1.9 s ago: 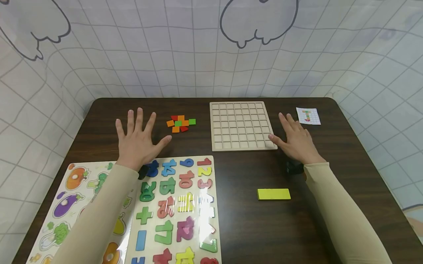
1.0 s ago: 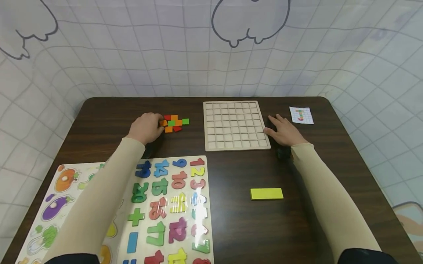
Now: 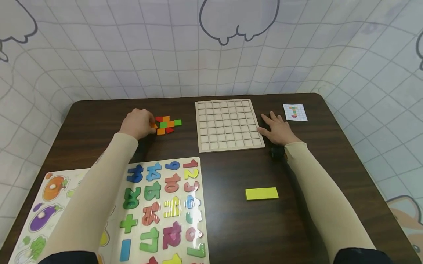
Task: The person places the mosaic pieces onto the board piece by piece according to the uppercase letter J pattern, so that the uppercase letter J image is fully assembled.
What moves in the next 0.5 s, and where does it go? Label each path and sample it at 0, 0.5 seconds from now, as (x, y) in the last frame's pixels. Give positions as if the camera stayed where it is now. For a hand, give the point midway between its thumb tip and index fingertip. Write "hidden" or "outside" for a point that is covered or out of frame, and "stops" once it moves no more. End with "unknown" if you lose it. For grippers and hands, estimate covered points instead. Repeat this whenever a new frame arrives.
orange square tile: (155, 126) (181, 114)
left hand: (157, 127) (183, 115)

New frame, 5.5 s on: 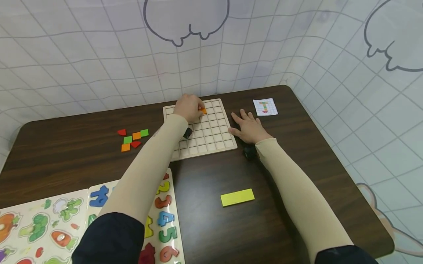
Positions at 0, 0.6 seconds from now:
left hand: (204, 111) (183, 113)

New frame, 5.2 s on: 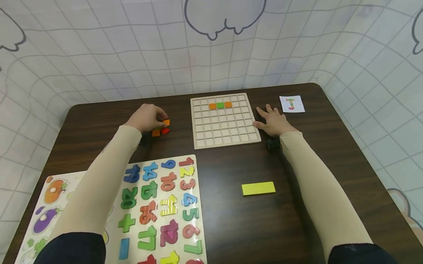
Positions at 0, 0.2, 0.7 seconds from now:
orange square tile: (167, 122) (167, 122) (186, 116)
left hand: (169, 123) (169, 123) (188, 118)

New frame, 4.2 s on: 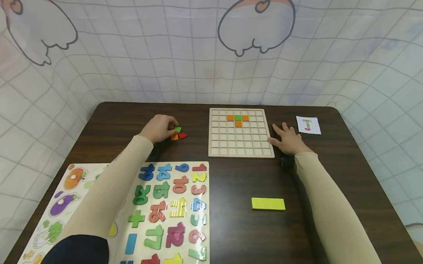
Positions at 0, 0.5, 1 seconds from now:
green square tile: (178, 129) (179, 128) (202, 127)
left hand: (179, 129) (181, 129) (204, 128)

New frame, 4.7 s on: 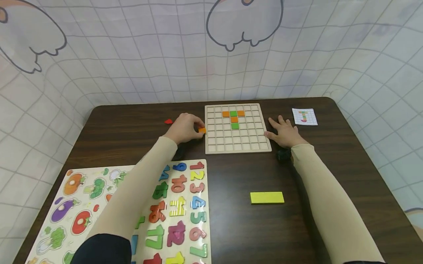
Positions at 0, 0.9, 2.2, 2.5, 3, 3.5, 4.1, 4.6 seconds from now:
orange square tile: (202, 131) (236, 132) stops
red quarter-circle tile: (180, 134) (180, 134) (180, 134) (180, 134) (183, 133) (181, 132) (199, 133) (229, 137)
left hand: (204, 132) (237, 132) (196, 133) (182, 135) (185, 131) (183, 134) (201, 135) (229, 137)

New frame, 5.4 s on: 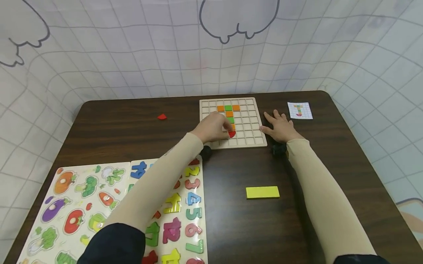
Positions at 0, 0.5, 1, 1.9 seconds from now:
red quarter-circle tile: (163, 117) (163, 117) (163, 117) (177, 120)
left hand: (228, 132) (189, 122) (166, 116) (180, 121)

